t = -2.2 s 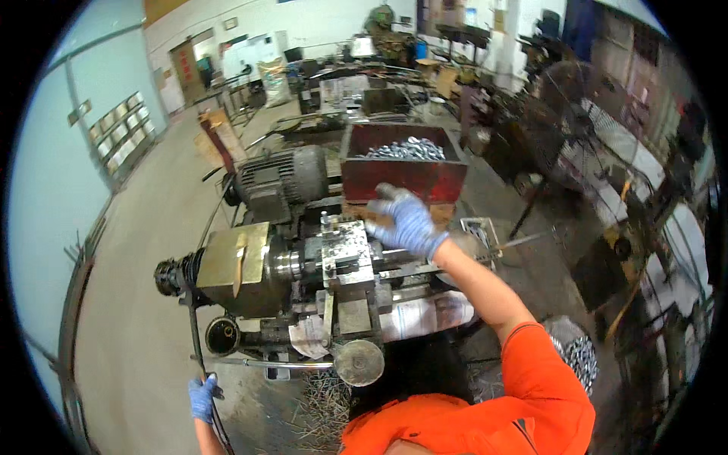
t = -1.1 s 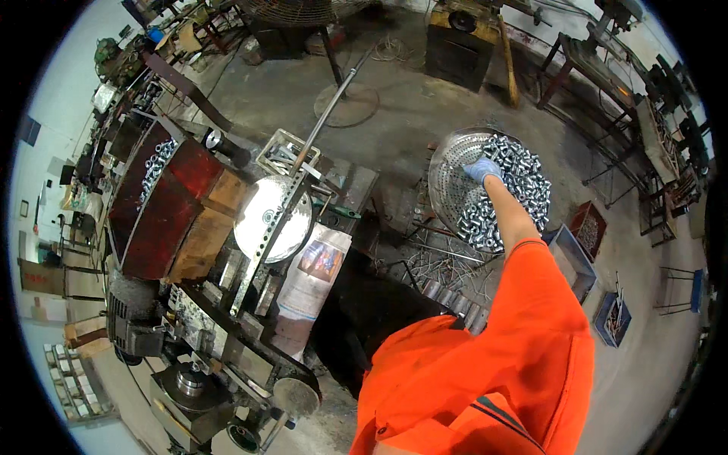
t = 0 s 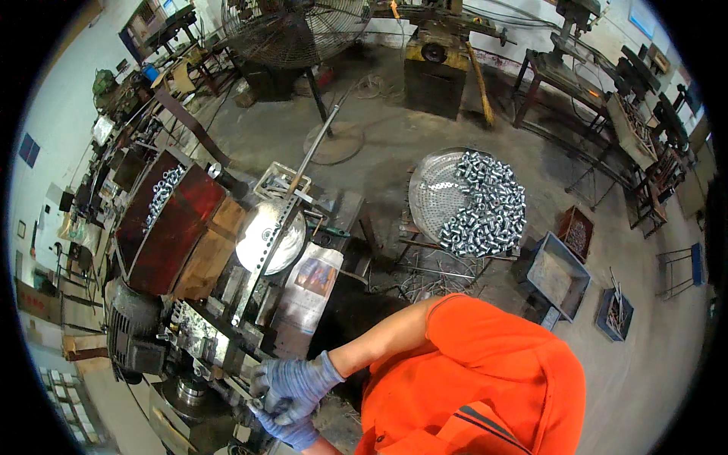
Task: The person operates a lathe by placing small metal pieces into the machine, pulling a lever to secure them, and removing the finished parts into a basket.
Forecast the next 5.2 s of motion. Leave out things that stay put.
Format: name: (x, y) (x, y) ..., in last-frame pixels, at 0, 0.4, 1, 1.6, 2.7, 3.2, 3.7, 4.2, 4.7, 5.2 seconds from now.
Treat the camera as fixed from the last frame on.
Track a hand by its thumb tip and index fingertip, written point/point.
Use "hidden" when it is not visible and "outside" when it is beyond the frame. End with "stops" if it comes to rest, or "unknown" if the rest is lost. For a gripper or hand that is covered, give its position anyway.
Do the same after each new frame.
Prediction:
wooden-handled brush: (172, 430) (172, 430) (172, 430) (172, 430) (172, 430) (172, 430) (182, 429) (205, 384) (188, 419) (188, 422)
small metal bushing: (256, 397) (250, 395) (254, 428) (197, 381) (196, 383) (191, 391) stops
left hand: (248, 406)/(260, 384) (251, 409)/(258, 393) (253, 435)/(259, 434) outside outside outside (197, 437)/(183, 438) (209, 392)/(200, 386) (195, 432)/(184, 427) outside
right hand: (286, 420)/(281, 409) (288, 429)/(272, 408) (276, 431)/(264, 413) (211, 387)/(207, 368) (212, 393)/(206, 369) (213, 368)/(210, 357) (318, 305)/(318, 298) (320, 310)/(320, 305) (324, 299)/(323, 294) (325, 278)/(323, 274)

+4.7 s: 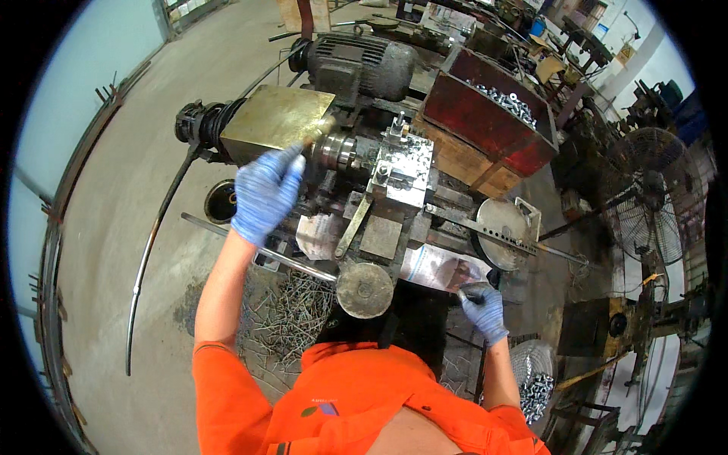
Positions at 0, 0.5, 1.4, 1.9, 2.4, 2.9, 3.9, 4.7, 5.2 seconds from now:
wooden-handled brush: (300, 146) (284, 136) stops
steel feed lever on disc: (568, 257) (568, 257) (568, 257) (557, 263) (538, 322) stops
left hand: (302, 163)/(301, 145) (210, 190)/(203, 173) (244, 256)/(239, 248) (194, 224)/(197, 228) (214, 219)/(217, 222) stops
right hand: (460, 295)/(464, 293) (478, 293)/(482, 291) (546, 270)/(552, 269) (557, 273)/(567, 267) (548, 374)/(553, 376) (545, 377)/(549, 381) (543, 379)/(547, 381) (540, 381)/(545, 383) (536, 382)/(546, 381)

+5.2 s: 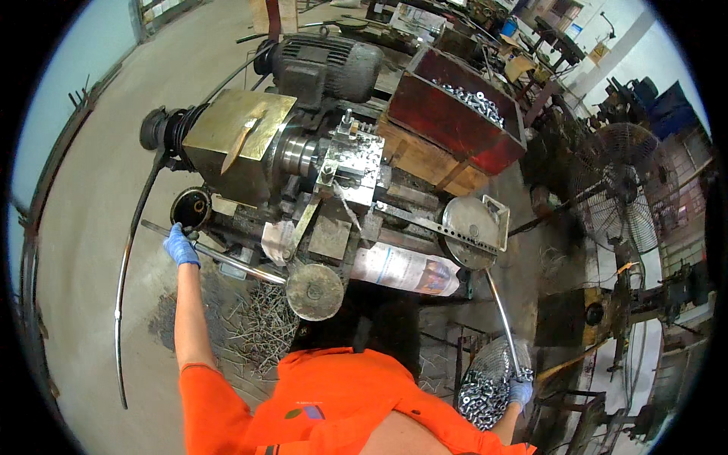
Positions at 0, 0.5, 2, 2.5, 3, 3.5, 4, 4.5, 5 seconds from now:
steel lever with round hub: (214, 254) (207, 256) (201, 253) (200, 253) (197, 254) (196, 259) (201, 258) (207, 260) (221, 258)
steel feed lever on disc: (504, 322) (502, 329) (498, 330) (495, 330) (504, 326) (532, 291) (538, 257) (530, 259) (523, 236)
left hand: (178, 221)/(182, 224) (172, 222)/(178, 223) (172, 221)/(179, 221) (171, 222)/(178, 221) (171, 222)/(176, 222) (169, 226)/(176, 226) (175, 224)/(179, 224) (157, 247)/(167, 246) (219, 256)/(213, 253)
right hand: (514, 380)/(524, 379) (508, 381)/(519, 386) (506, 389)/(513, 392) (503, 391)/(509, 395) (496, 355)/(513, 352) (528, 296)/(540, 293) (516, 268)/(530, 262) (526, 262)/(529, 260) (516, 233)/(516, 235)

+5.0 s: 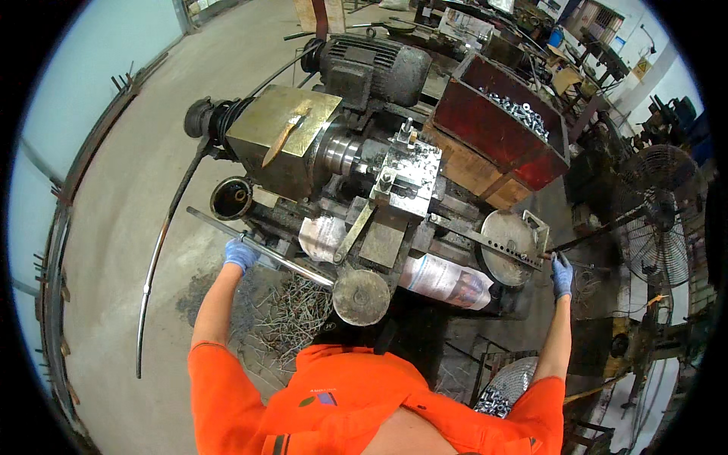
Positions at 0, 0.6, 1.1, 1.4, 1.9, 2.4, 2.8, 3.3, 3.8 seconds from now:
wooden-handled brush: (284, 134) (284, 134) (284, 134) (284, 134) (284, 134) (284, 134) (284, 134) (342, 168) (337, 181)
long curved clamping lever: (157, 248) (157, 248) (157, 248) (159, 255) (192, 249) (189, 255) (177, 267) stops
steel feed lever on disc: (563, 259) (576, 268) stops
small metal bushing: (362, 166) (362, 166) (362, 166) (358, 162) (359, 159) (366, 159) (512, 119) hidden hidden
left hand: (259, 247)/(253, 243) (274, 258)/(267, 255) (190, 234)/(186, 229) (154, 250)/(156, 262) (185, 254)/(187, 272) (198, 256)/(185, 255) (255, 164)/(232, 140) (343, 180)/(343, 166) (341, 190)/(341, 178)
right hand: (555, 254)/(554, 255) (550, 266)/(551, 267) (391, 169)/(397, 157) (342, 175)/(366, 168) (343, 174)/(362, 165) (356, 168)/(380, 166) (502, 125)/(518, 112) (491, 269)/(495, 262) (506, 283)/(511, 278)

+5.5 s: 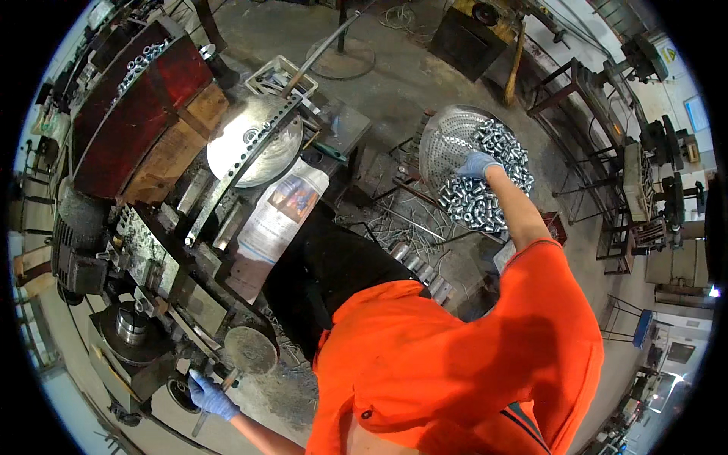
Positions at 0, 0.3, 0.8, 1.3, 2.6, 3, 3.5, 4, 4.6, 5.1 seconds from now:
long curved clamping lever: (176, 433) (176, 433) (176, 433) (176, 433) (176, 433) (176, 433) outside outside stops
steel lever with round hub: (215, 402) (215, 402) (215, 402) (215, 402) (215, 402) (215, 402) (215, 402) (215, 402) (215, 402) (225, 378)
small metal bushing: hidden (455, 172) (457, 156) (213, 297) (184, 363) (138, 306) (136, 312) stops
left hand: (192, 370)/(203, 372) (192, 372)/(201, 372) (185, 370)/(192, 368) (181, 317)/(193, 297) (185, 373)/(193, 360) outside (249, 446)/(252, 448) outside (221, 433)/(220, 435) (230, 374)/(230, 376)
right hand: (457, 172)/(468, 164) (453, 174)/(464, 162) (449, 155)/(460, 155) (239, 325)/(233, 306) (212, 368)/(195, 360) (154, 318)/(149, 291) (154, 327)/(146, 300) (149, 335)/(144, 309) (131, 280)/(135, 260) (289, 88)/(296, 80)

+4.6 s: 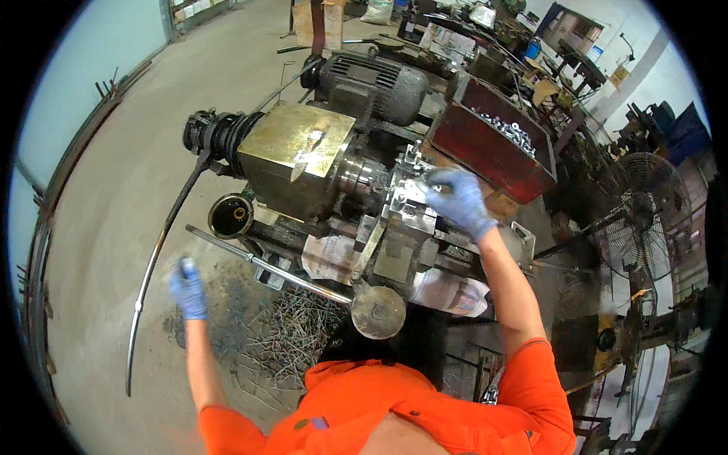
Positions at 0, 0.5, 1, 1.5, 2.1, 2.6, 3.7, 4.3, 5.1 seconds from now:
steel feed lever on disc: (563, 267) (563, 267) (551, 271) (539, 324) (530, 340) (530, 340) (526, 341) stops
left hand: (195, 262)/(188, 258) (253, 266)/(249, 265) (215, 243)/(210, 245) (262, 228)/(251, 230) (259, 224)/(247, 229) stops
right hand: (420, 189)/(430, 190) (530, 261)/(535, 263) (541, 277)/(551, 265) (547, 349)/(553, 350) (537, 395)/(543, 397) (538, 394)/(541, 399) (534, 396)/(539, 398) (531, 397)/(539, 398) (529, 399)/(538, 403)

